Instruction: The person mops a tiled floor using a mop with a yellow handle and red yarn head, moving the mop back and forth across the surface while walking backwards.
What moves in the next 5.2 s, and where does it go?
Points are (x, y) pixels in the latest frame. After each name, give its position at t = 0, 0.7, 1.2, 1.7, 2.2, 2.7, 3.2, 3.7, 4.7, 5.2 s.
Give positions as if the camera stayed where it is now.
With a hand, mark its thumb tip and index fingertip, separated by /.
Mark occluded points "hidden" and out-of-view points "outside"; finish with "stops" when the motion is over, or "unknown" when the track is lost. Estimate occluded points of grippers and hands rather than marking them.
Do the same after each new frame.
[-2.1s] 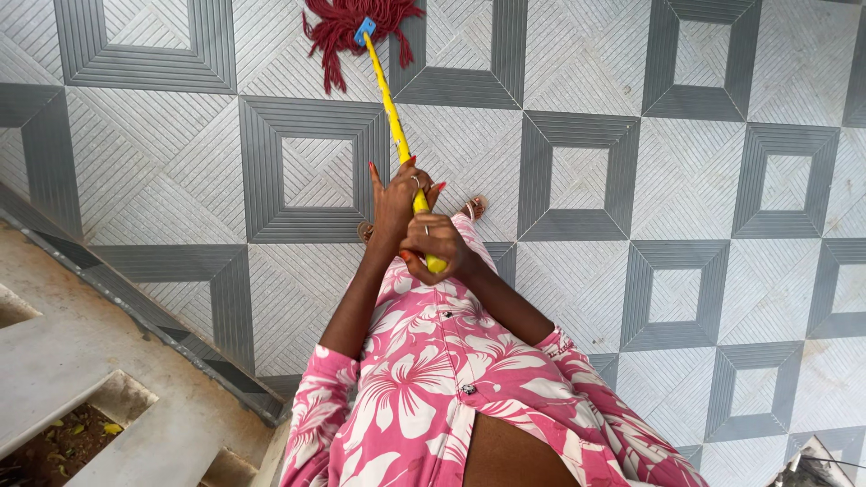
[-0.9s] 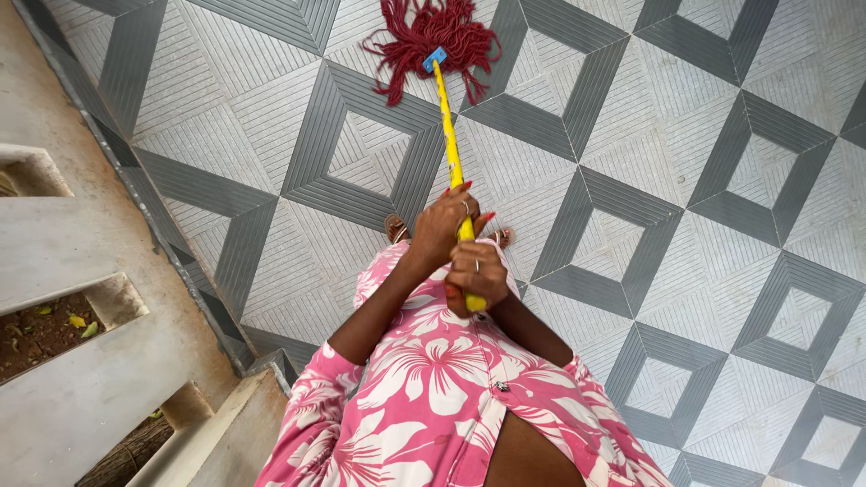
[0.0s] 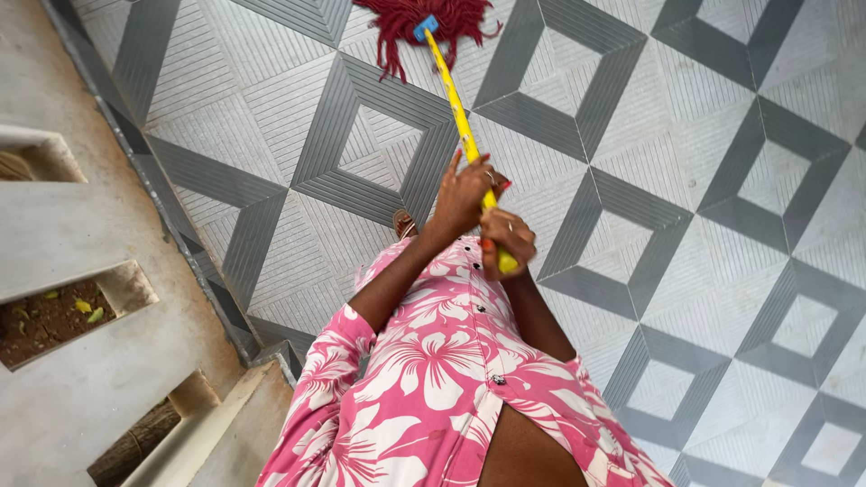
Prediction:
mop with yellow handle and red yarn head: (456, 106) (461, 103) (474, 111) (468, 91) (477, 96) (492, 121) (489, 104) (484, 102) (489, 120) (482, 104)
left hand: (505, 186)/(501, 184) (475, 177)/(483, 171) (490, 202)/(495, 195) (482, 160)/(487, 152) (490, 168)/(508, 152) (524, 211)/(517, 198) (503, 179)/(505, 167) (505, 156)/(497, 148) (503, 188)/(503, 176) (518, 154)/(502, 148)
right hand: (488, 237)/(486, 237) (450, 232)/(452, 231) (461, 270)/(464, 267) (442, 220)/(444, 220) (455, 221)/(458, 219) (478, 277)/(483, 274) (465, 235)/(471, 238) (465, 208)/(469, 211) (469, 244)/(477, 246) (468, 207)/(479, 211)

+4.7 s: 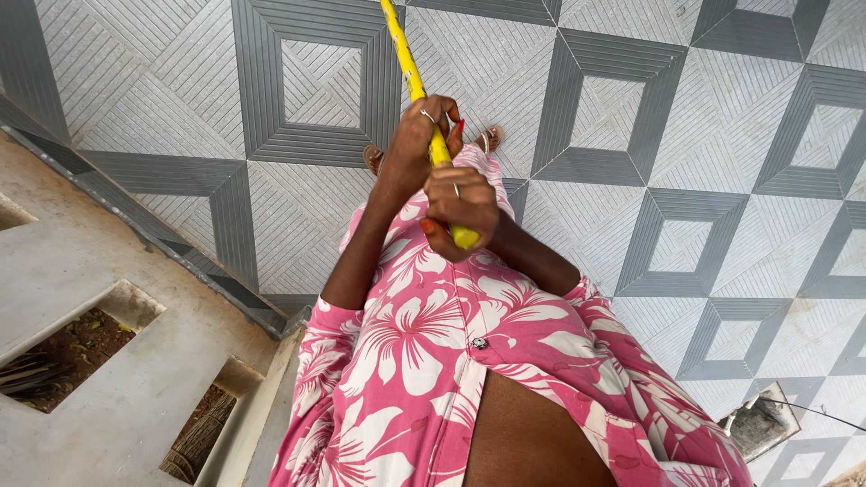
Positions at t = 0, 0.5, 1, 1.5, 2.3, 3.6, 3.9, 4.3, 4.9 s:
mop with yellow handle and red yarn head: (407, 65) (395, 45) (352, 38) (429, 95) (455, 80) (520, 83) (547, 172) (598, 197) (595, 189)
left hand: (454, 133)/(448, 120) (459, 88)/(439, 87) (404, 102)/(387, 119) (488, 189)/(468, 197) (486, 172)/(466, 173) (483, 158)/(466, 154) (505, 218)/(496, 215) (572, 246)/(563, 240) (601, 248)/(583, 246)
right hand: (426, 218)/(435, 219) (418, 172)/(430, 174) (375, 193)/(385, 192) (454, 290)/(463, 283) (410, 270)/(423, 269) (414, 174)/(420, 186) (464, 242)/(469, 248) (538, 277)/(541, 280) (589, 306)/(580, 311)

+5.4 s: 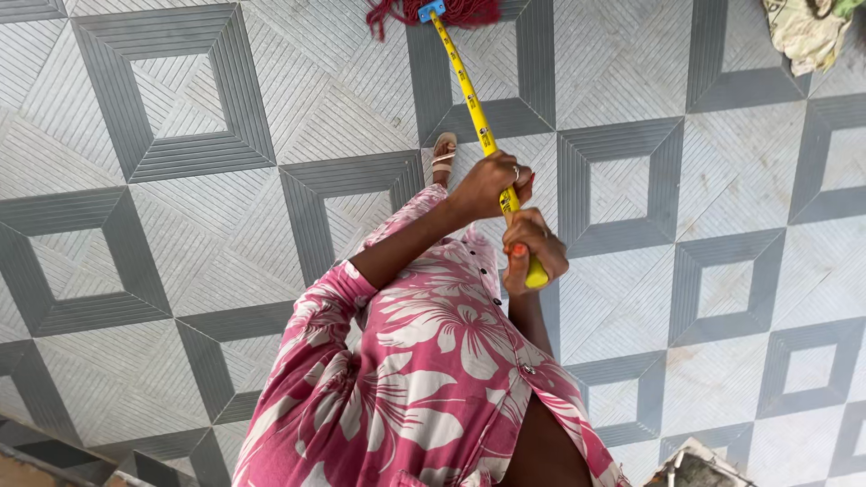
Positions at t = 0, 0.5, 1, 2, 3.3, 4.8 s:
mop with yellow handle and red yarn head: (471, 100) (514, 61) (510, 78) (458, 67) (273, 181) (225, 318)
left hand: (528, 194)/(510, 193) (568, 121)/(551, 125) (625, 154)/(594, 150) (577, 81)/(578, 71) (424, 194)/(407, 208) (329, 270)/(324, 281)
right hand: (516, 243)/(507, 248) (568, 161)/(565, 170) (678, 201)/(661, 207) (857, 100)/(802, 93) (426, 273)/(438, 270) (336, 331)/(350, 314)

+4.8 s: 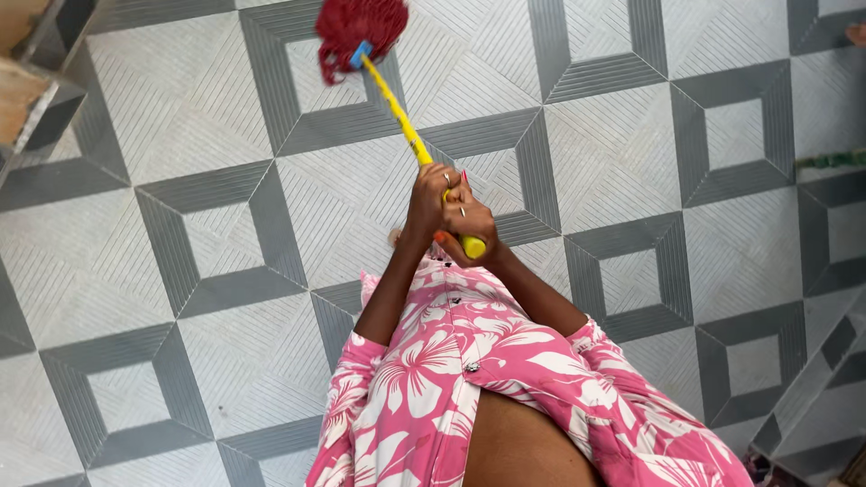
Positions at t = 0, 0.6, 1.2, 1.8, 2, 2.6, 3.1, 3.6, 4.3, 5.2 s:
mop with yellow handle and red yarn head: (399, 114) (360, 100) (372, 115) (493, 62) (551, 49) outside outside outside (730, 97) (647, 207)
left hand: (464, 194)/(449, 191) (399, 165)/(404, 171) (402, 207)/(391, 215) (484, 153)/(470, 161) (519, 145)/(502, 152) (579, 38)/(566, 31) (596, 19)/outside (599, 29)/outside (595, 142)/(663, 123) (561, 233)/(585, 239)
right hand: (437, 231)/(456, 238) (374, 220)/(390, 217) (353, 275)/(378, 274) (426, 211)/(439, 211) (454, 203)/(473, 211) (507, 61)/(517, 65) (587, 3)/(593, 5) (602, 9)/(597, 22) (632, 146)/(632, 149) (603, 303)/(595, 292)

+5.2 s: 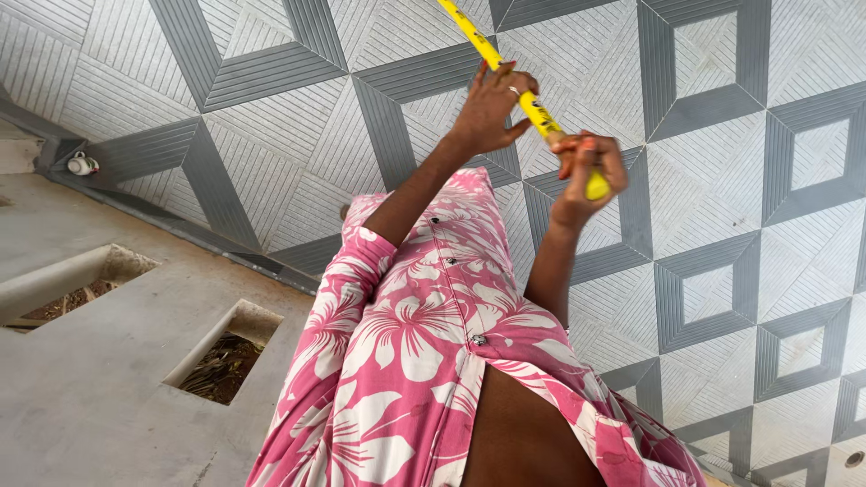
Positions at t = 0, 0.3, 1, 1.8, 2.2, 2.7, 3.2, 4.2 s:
mop with yellow handle and red yarn head: (487, 51) (485, 85) (360, 89) (363, 114) (507, 105) (577, 143) (517, 138) (468, 39)
left hand: (525, 124)/(533, 94) (548, 140)/(554, 119) (434, 138)/(429, 111) (449, 181)/(427, 118) (572, 219)/(594, 167) (632, 273)/(648, 238) (602, 235)/(606, 201) (569, 157)/(580, 83)
right hand: (589, 140)/(575, 145) (675, 172)/(652, 179) (512, 135)/(504, 143) (477, 187)/(467, 177) (653, 234)/(635, 242) (775, 377)/(744, 355) (756, 316)/(731, 296) (639, 146)/(636, 138)

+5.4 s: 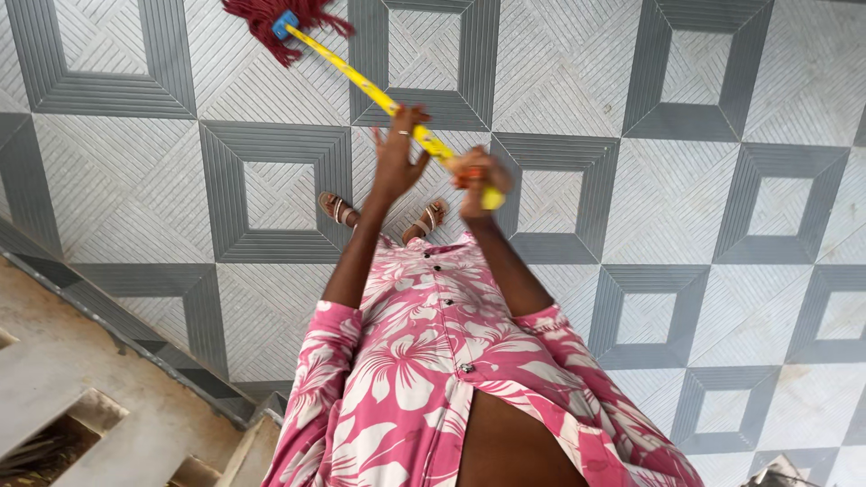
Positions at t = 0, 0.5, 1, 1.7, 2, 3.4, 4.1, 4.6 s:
mop with yellow handle and red yarn head: (365, 85) (325, 104) (411, 156) (378, 133) (330, 103) (354, 131) (388, 143) (361, 138)
left hand: (429, 153)/(426, 118) (406, 187)/(392, 163) (523, 225)/(496, 224) (462, 186)/(446, 190) (392, 161)/(377, 143) (409, 165)/(393, 178) (469, 193)/(450, 206) (428, 187)/(412, 199)
right hand: (480, 165)/(464, 160) (379, 228)/(379, 216) (553, 290)/(532, 279) (461, 239)/(455, 234) (363, 197)/(365, 196) (396, 218)/(403, 224) (486, 243)/(480, 244) (418, 250)/(404, 247)

